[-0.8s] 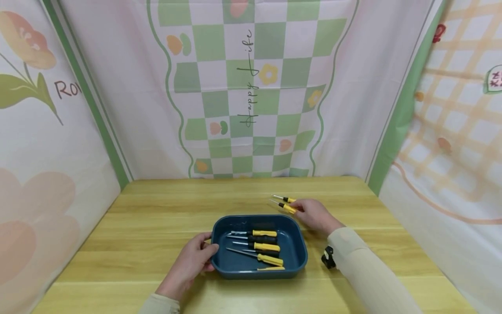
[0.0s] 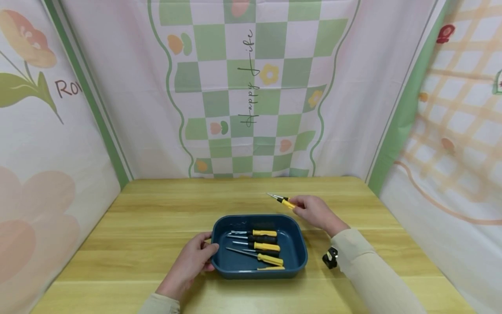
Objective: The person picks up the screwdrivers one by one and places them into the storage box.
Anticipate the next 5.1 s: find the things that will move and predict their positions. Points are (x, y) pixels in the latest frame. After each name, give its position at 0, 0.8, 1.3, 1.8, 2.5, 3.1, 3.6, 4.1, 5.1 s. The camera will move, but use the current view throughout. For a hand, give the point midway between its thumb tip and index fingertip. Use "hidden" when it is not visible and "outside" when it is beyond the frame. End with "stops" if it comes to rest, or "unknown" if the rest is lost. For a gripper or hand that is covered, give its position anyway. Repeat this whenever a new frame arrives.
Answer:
small yellow and black screwdriver: (286, 203) (282, 202) (275, 204) (268, 212) (264, 225) (262, 239) (261, 248) (261, 256) (262, 260)
right hand: (301, 205) (296, 203) (291, 205) (284, 214) (280, 226) (278, 238) (276, 246) (276, 254) (277, 258)

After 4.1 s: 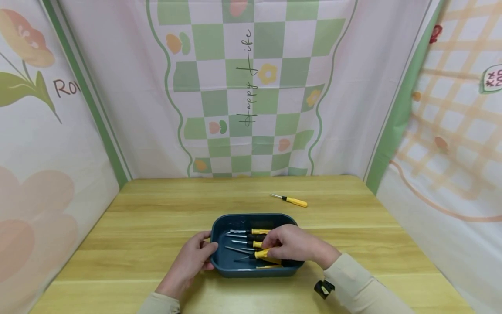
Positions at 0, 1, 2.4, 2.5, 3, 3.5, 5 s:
right hand: (275, 252) (276, 256) (277, 257) (276, 257) (275, 256) (273, 251) (282, 222)

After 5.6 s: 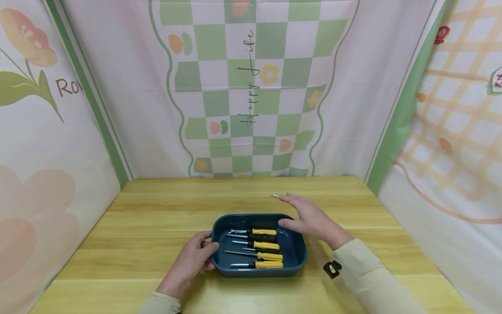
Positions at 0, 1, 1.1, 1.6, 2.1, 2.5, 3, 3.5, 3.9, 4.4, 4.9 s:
yellow and black flathead screwdriver: (277, 195) (277, 195) (277, 195) (277, 195) (277, 195) (277, 195) (285, 197) (286, 198) (286, 200) (287, 203) (288, 206)
right hand: (290, 209) (297, 196) (297, 195) (299, 195) (299, 195) (299, 196) (299, 199) (299, 202) (301, 203) (303, 206) (304, 209)

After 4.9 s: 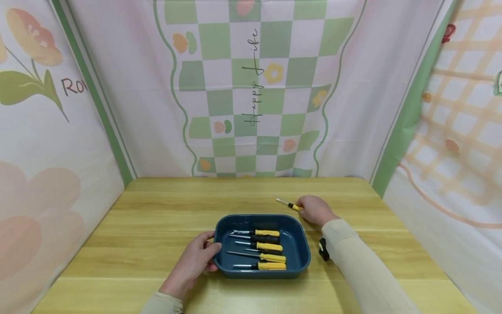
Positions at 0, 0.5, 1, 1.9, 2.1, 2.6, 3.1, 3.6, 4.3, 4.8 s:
yellow and black flathead screwdriver: (294, 207) (292, 207) (293, 202) (285, 198) (282, 199) (274, 205) (270, 215) (266, 224) (262, 239) (262, 247)
right hand: (308, 210) (306, 209) (306, 205) (299, 199) (295, 201) (289, 208) (284, 217) (279, 225) (276, 239) (275, 246)

